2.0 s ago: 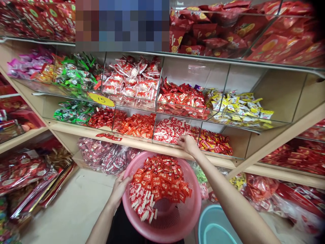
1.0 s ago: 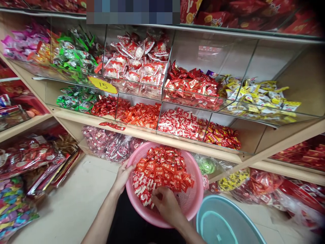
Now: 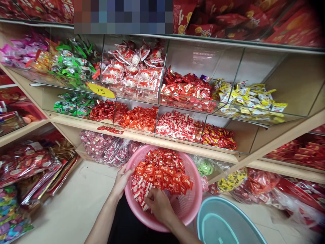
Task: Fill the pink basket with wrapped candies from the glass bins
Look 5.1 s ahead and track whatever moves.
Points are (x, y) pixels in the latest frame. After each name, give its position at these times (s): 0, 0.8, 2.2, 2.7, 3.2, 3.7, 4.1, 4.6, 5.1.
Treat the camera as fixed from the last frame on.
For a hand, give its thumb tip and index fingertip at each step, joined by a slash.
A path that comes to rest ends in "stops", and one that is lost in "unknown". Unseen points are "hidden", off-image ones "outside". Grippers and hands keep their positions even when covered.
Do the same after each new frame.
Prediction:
red and white wrapped candy: hidden (182, 133) (153, 190) (151, 191) (148, 191) (144, 190) hidden hidden hidden
right hand: (149, 198)/(148, 204) (183, 135)/(179, 131) (151, 192)/(151, 193) (153, 193)/(149, 192) (152, 195)/(147, 193) (148, 191)/(143, 191) (152, 178)/(150, 180) (181, 132)/(180, 133) (183, 132)/(181, 134)

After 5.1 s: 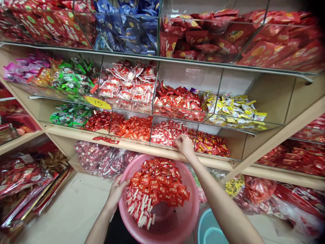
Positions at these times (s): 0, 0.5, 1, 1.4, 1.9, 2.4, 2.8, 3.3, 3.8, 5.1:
red and white wrapped candy: (177, 140) (150, 178) (141, 208) (133, 210) (135, 214) hidden hidden hidden hidden hidden
red and white wrapped candy: hidden hidden hidden hidden hidden hidden hidden (181, 133) (168, 152) (128, 186)
right hand: (178, 141)/(176, 142) (157, 177)/(158, 177) (142, 209)/(143, 211) (137, 209)/(137, 213) (141, 212)/(139, 216) (143, 201)/(144, 209) (179, 146)/(178, 145) (181, 139)/(180, 138) (170, 152)/(171, 155) (130, 188)/(130, 186)

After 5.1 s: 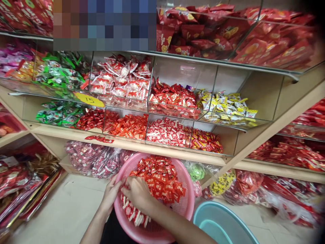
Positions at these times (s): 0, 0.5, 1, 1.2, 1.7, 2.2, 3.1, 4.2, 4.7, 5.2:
red and white wrapped candy: hidden hidden (174, 132) (164, 140) (135, 191) (131, 195) hidden hidden hidden hidden
red and white wrapped candy: hidden hidden hidden hidden hidden hidden (175, 137) (141, 195) (134, 199) (128, 202)
right hand: (125, 188)/(125, 186) (177, 135)/(173, 134) (177, 136)/(173, 134) (166, 145)/(163, 140) (134, 198)/(134, 190) (129, 199)/(131, 194) (176, 139)/(174, 139) (142, 199)/(140, 204) (137, 204)/(135, 208) (132, 209)/(129, 208)

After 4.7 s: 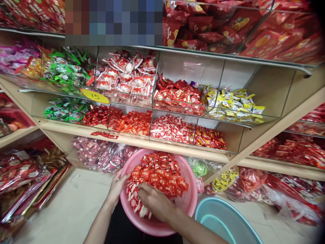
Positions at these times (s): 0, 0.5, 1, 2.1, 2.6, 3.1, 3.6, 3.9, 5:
red and white wrapped candy: hidden hidden hidden (179, 126) (150, 161) (132, 176) (128, 180) hidden hidden
right hand: (141, 196)/(139, 200) (137, 201)/(134, 200) (172, 135)/(168, 134) (177, 130)/(177, 125) (154, 161)/(151, 154) (136, 180)/(129, 171) (129, 184)/(124, 175) (141, 163)/(137, 155) (171, 133)/(169, 132)

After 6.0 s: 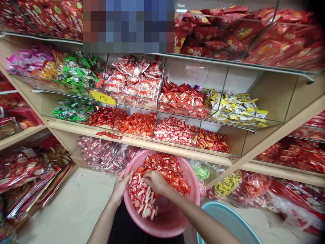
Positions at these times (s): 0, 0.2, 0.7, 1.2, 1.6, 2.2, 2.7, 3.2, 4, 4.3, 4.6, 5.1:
red and white wrapped candy: (144, 180) (144, 181) (150, 180) (155, 194) (153, 192) (152, 195) (153, 193) hidden hidden hidden hidden hidden
red and white wrapped candy: hidden hidden hidden hidden hidden hidden hidden hidden (175, 133) (178, 134) (165, 163) (156, 190)
right hand: (145, 180)/(144, 184) (144, 181)/(144, 182) (153, 180)/(152, 183) (159, 198)/(157, 199) (156, 196)/(155, 196) (156, 196)/(153, 198) (157, 198)/(153, 193) (176, 164)/(174, 164) (172, 136)/(174, 133) (176, 136)/(177, 133) (168, 166)/(168, 164) (161, 198)/(157, 188)

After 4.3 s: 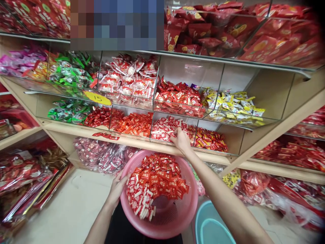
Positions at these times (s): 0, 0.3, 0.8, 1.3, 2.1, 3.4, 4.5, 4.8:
red and white wrapped candy: (175, 134) (162, 163) (153, 191) (151, 189) (149, 193) hidden hidden hidden
red and white wrapped candy: hidden hidden hidden hidden hidden hidden (164, 129) (172, 131)
right hand: (173, 136)/(174, 133) (165, 166)/(165, 164) (158, 199)/(154, 189) (154, 198)/(151, 185) (152, 200)/(149, 191) (165, 197)/(161, 187) (163, 132)/(163, 130) (169, 133)/(172, 129)

